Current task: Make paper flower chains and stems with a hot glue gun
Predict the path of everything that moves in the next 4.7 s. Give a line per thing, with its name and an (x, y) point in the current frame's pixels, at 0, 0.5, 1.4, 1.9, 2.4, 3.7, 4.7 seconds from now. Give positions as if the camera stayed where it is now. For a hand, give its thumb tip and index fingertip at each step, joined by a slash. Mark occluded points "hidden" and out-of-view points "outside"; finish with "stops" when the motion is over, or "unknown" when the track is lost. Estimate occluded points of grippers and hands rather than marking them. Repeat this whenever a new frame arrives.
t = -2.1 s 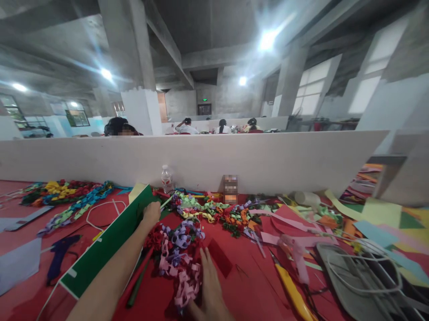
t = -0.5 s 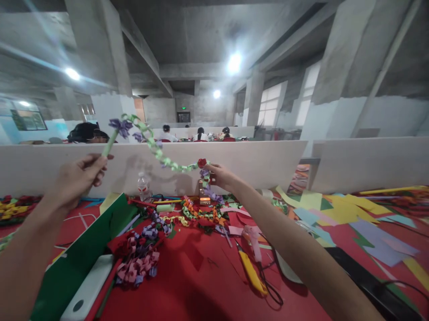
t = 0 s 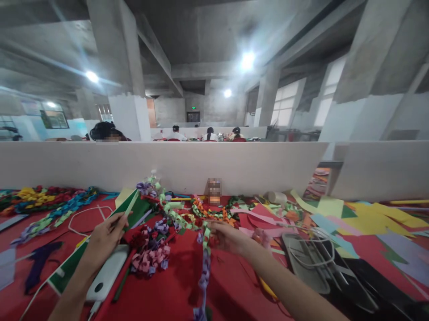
light green and purple paper flower chain: (184, 223) (175, 229) (166, 231) (168, 228) (161, 227) (139, 251) (138, 241)
purple, yellow and red paper flower chain: (192, 212) (192, 212) (192, 212) (192, 212) (192, 212) (192, 212) (184, 185)
left hand: (132, 214)/(132, 216) (108, 228)/(108, 227) (81, 214)/(79, 213) (74, 209)/(73, 208) unknown
right hand: (205, 223)/(207, 224) (209, 287)/(194, 270) (248, 251)/(252, 251) (247, 253)/(248, 253) (237, 266)/(238, 264) (198, 312)/(186, 277) (195, 305)/(187, 281)

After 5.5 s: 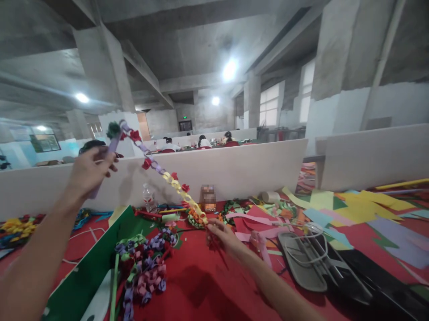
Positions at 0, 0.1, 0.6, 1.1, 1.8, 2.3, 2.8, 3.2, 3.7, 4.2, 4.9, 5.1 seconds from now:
purple, yellow and red paper flower chain: (171, 180) (174, 200) (189, 261) (192, 262) (197, 260) (197, 260) (214, 262) (203, 253) (200, 257) (202, 251) (202, 248) (201, 248)
small dark green paper flower: hidden hidden outside outside outside (196, 300) (204, 294) stops
pink hot glue gun: (259, 245) (259, 245) (259, 245) (259, 245) (259, 245) (258, 241) (261, 235) (246, 240) (237, 247) (233, 250) (232, 250) (244, 242)
left hand: (119, 154)/(118, 152) (127, 180)/(126, 177) (159, 245)/(159, 235) outside outside (196, 284)/(199, 279) (211, 260)/(212, 263) (197, 250)/(202, 252) (205, 260)/(201, 260) (207, 251)/(205, 253) (204, 248)/(205, 251) (203, 248)/(204, 249)
right hand: (208, 225)/(205, 226) (220, 227)/(216, 231) (225, 253)/(219, 254) (217, 275)/(212, 264) (249, 271)/(247, 268) (255, 243)/(261, 246) (257, 238)/(265, 250) (240, 241)/(249, 256) (235, 252)/(243, 271) (231, 256)/(227, 265) (231, 257)/(234, 273) (243, 249)/(252, 265)

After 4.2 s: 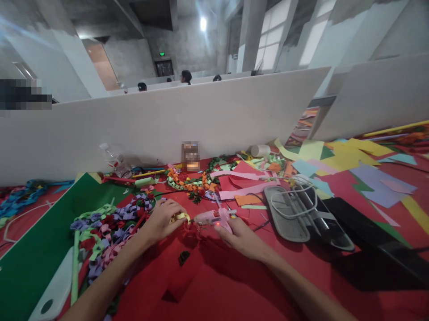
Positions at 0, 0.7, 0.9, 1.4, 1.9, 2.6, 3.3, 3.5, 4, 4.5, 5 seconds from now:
small dark green paper flower: (183, 258) (183, 258) (183, 258) (183, 258) (183, 258) (187, 244) (192, 228) (210, 214) (206, 215) (189, 218) (189, 219)
pink hot glue gun: (217, 218) (216, 218) (232, 207) (249, 200) (249, 207) stops
left hand: (187, 218)/(186, 218) (184, 215)/(186, 217) (183, 214)/(184, 214) (181, 212)/(182, 216) (179, 212)/(180, 214) (178, 213)/(179, 214) (179, 215)/(181, 216) (181, 215)/(181, 217) stops
right hand: (215, 224)/(210, 230) (214, 226)/(218, 238) (230, 214)/(238, 227) (249, 207)/(254, 210) (247, 234)/(253, 243) (181, 252)/(177, 247) (192, 230)/(193, 223) (213, 217)/(213, 209) (209, 218)/(209, 209) (195, 217)/(189, 213) (192, 222)/(188, 217)

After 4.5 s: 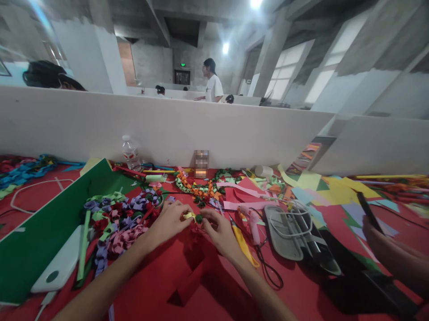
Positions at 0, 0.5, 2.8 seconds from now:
right hand: (204, 219)/(199, 214) (200, 222)/(196, 218) (416, 249)/(393, 278)

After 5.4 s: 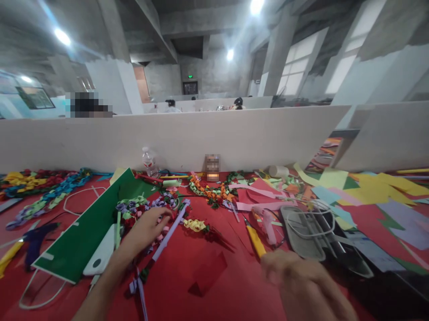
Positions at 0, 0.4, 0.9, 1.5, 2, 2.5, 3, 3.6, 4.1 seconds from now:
light green and purple paper flower chain: (129, 218) (129, 218) (129, 218) (129, 218) (131, 222) (156, 209) (185, 200) (145, 171) (154, 193)
purple, yellow and red paper flower chain: (194, 225) (194, 225) (199, 209) (195, 201) (192, 199) (199, 199) (196, 197) (174, 173) (172, 185)
small dark green paper flower: (206, 230) (207, 228) (213, 227) hidden hidden hidden hidden (176, 217) hidden
left hand: (169, 217)/(174, 216) (172, 233)/(171, 232) (156, 204)/(157, 210) (151, 235)/(153, 233) (114, 216)/(114, 219) (175, 205)/(176, 205) (200, 210)/(201, 209) (114, 256)/(119, 262) (122, 244)/(122, 243)
right hand: (277, 261)/(266, 271) (219, 236)/(213, 221) (222, 226)/(219, 224) (200, 224)/(202, 228) (203, 221)/(205, 224) (210, 210)/(207, 214) (194, 221)/(196, 218) (177, 137)/(180, 140) (177, 179)/(178, 181)

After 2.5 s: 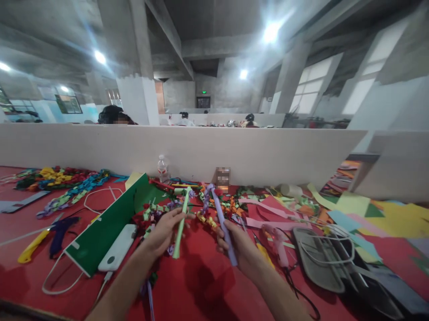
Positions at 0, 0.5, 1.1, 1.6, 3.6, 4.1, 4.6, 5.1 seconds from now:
light green and purple paper flower chain: (173, 214) (199, 209) (173, 178) (178, 198) (184, 195) (188, 221) (172, 219) (166, 175)
purple, yellow and red paper flower chain: (211, 210) (208, 207) (196, 182) (191, 193) (193, 200) (192, 202) (191, 213) (173, 176)
red and pink paper flower chain: (166, 243) (166, 243) (166, 243) (166, 243) (183, 205) (180, 218) (176, 234) (160, 193)
red paper flower chain with dark green stem: (141, 225) (141, 225) (141, 225) (141, 225) (139, 206) (167, 198) (166, 201) (142, 110)
left hand: (190, 213)/(189, 212) (212, 220)/(212, 220) (127, 255)/(130, 263) (133, 245)/(133, 245) (135, 223)/(135, 223) (173, 206)/(171, 201) (183, 220)/(177, 215) (139, 130)/(132, 128)
right hand: (222, 221)/(219, 225) (206, 230)/(207, 228) (202, 152)/(204, 155) (197, 188)/(196, 190) (192, 152)/(187, 153) (180, 211)/(180, 205) (159, 251)/(164, 222) (199, 258)/(189, 251)

